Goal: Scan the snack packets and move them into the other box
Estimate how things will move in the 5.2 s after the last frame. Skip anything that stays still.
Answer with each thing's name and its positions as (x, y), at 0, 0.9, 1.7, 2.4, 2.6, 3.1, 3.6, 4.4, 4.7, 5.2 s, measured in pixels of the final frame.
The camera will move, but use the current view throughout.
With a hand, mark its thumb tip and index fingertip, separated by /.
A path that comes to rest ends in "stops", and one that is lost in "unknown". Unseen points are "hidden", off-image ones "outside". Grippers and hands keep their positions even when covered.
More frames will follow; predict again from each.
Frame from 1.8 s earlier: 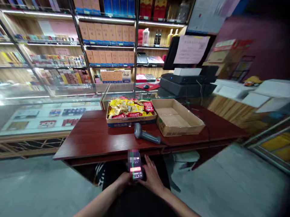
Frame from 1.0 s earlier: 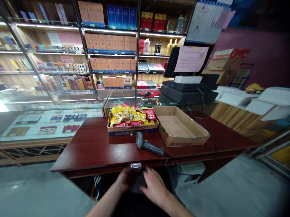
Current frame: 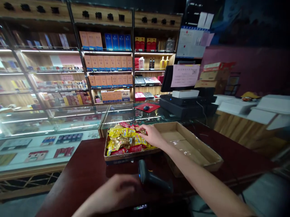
gray handheld barcode scanner: (150, 177) (145, 174) (141, 145) (142, 154) (142, 154) (141, 154) (158, 140) (157, 137) (156, 136) (143, 137)
gold foil snack packet: (119, 143) (124, 142) (131, 128) (134, 135) (134, 135) (134, 136) (144, 138) (174, 142) (184, 143) (184, 143)
right hand: (140, 133)/(139, 131) (154, 188)/(148, 168) (138, 150)/(138, 149) (137, 157)/(138, 153) (137, 157)/(137, 154) (135, 156)/(137, 157) (153, 138)/(152, 135) unknown

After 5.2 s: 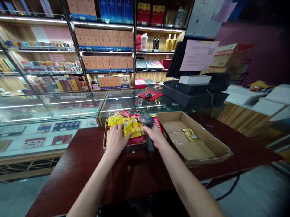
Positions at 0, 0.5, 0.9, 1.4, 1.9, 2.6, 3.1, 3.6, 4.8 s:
gray handheld barcode scanner: (148, 128) (150, 131) (151, 133) (150, 139) (148, 155) (147, 155) (159, 130) (204, 129) (151, 124)
yellow snack packet: (126, 127) (129, 127) (135, 124) (138, 124) (137, 124) (137, 124) (141, 124) (181, 124) (191, 138)
left hand: (130, 133)/(124, 126) (131, 131)/(128, 120) (135, 122)/(131, 116) (141, 125)/(137, 122) (139, 128)/(137, 123) (138, 127)/(138, 123) (144, 128)/(141, 124) (187, 125)/(181, 121) (138, 132)/(139, 132)
right hand: (142, 127)/(142, 127) (145, 129)/(144, 127) (146, 129)/(147, 127) (145, 136)/(145, 132) (139, 153)/(140, 157) (139, 154)/(141, 161) (153, 128)/(151, 124) (198, 125)/(195, 122) (145, 123)/(144, 123)

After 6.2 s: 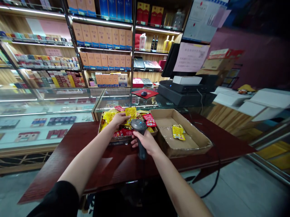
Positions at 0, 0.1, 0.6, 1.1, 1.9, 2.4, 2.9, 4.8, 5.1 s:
gray handheld barcode scanner: (140, 135) (139, 137) (137, 137) (140, 133) (167, 117) (183, 115) hidden (135, 135) (132, 134)
yellow snack packet: (130, 115) (131, 115) (131, 115) (131, 114) (153, 114) (164, 121) (174, 128) stops
left hand: (133, 117)/(131, 116) (133, 117)/(131, 116) (133, 117)/(131, 116) (133, 117)/(130, 116) (156, 113)/(153, 112) (169, 113)/(165, 110) (124, 112)/(121, 107) (130, 113)/(127, 112) (130, 113)/(128, 112)
right hand: (132, 132)/(134, 133) (131, 133)/(133, 136) (131, 135)/(133, 140) (134, 130)/(134, 130) (163, 113)/(163, 113) (178, 112)/(177, 112) unknown

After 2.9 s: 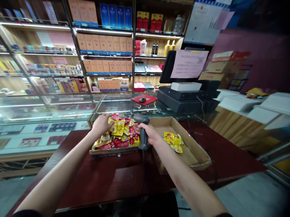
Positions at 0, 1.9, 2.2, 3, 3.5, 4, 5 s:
gray handheld barcode scanner: hidden (122, 150) (120, 149) (122, 148) (147, 128) (190, 134) (125, 129)
yellow snack packet: (116, 125) (120, 123) (120, 123) (120, 123) (133, 124) (174, 143) (166, 161)
left hand: (116, 123)/(113, 118) (122, 123)/(120, 122) (122, 124)/(121, 122) (122, 123)/(121, 122) (136, 122)/(135, 121) (171, 129)/(171, 129) (118, 131)/(114, 129)

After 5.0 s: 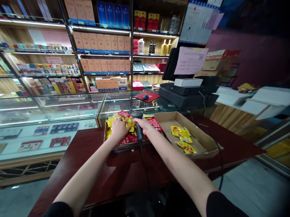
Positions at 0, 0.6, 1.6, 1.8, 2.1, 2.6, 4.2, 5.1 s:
gray handheld barcode scanner: (139, 124) (146, 124) (143, 149) (142, 152) (143, 151) (146, 139) (149, 123) (147, 127)
yellow snack packet: (128, 124) (134, 124) (133, 122) (133, 121) (133, 121) (133, 122) (172, 136) (172, 136)
left hand: (131, 126)/(126, 125) (136, 123)/(133, 119) (134, 121)/(131, 118) (134, 122)/(131, 118) (134, 121)/(131, 118) (134, 122)/(132, 119) (137, 121)/(134, 114) (132, 130)/(138, 117)
right hand: (133, 121)/(134, 121) (142, 123)/(142, 122) (134, 149)/(137, 149) (134, 154)/(137, 153) (135, 151)/(137, 152) (140, 140)/(140, 137) (144, 122)/(144, 121) (143, 124)/(143, 123)

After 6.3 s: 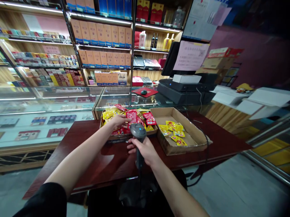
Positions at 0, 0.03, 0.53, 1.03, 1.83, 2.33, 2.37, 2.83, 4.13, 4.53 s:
gray handheld barcode scanner: (139, 139) (138, 141) (137, 146) (137, 146) (170, 122) (198, 124) (196, 123) (156, 117) (143, 118) (146, 126)
red snack packet: (131, 117) (131, 117) (131, 118) (139, 119) (151, 119) (174, 133) (172, 138) stops
yellow snack packet: hidden hidden hidden hidden hidden hidden hidden (137, 112) (134, 117) (131, 111)
right hand: (131, 139)/(132, 139) (130, 141)/(131, 141) (129, 146)/(131, 150) (131, 146)/(133, 151) (165, 119)/(165, 118) (191, 121)/(192, 120) (190, 121)/(191, 120) (150, 116)/(150, 116) (138, 116)/(137, 114) (139, 125)/(139, 125)

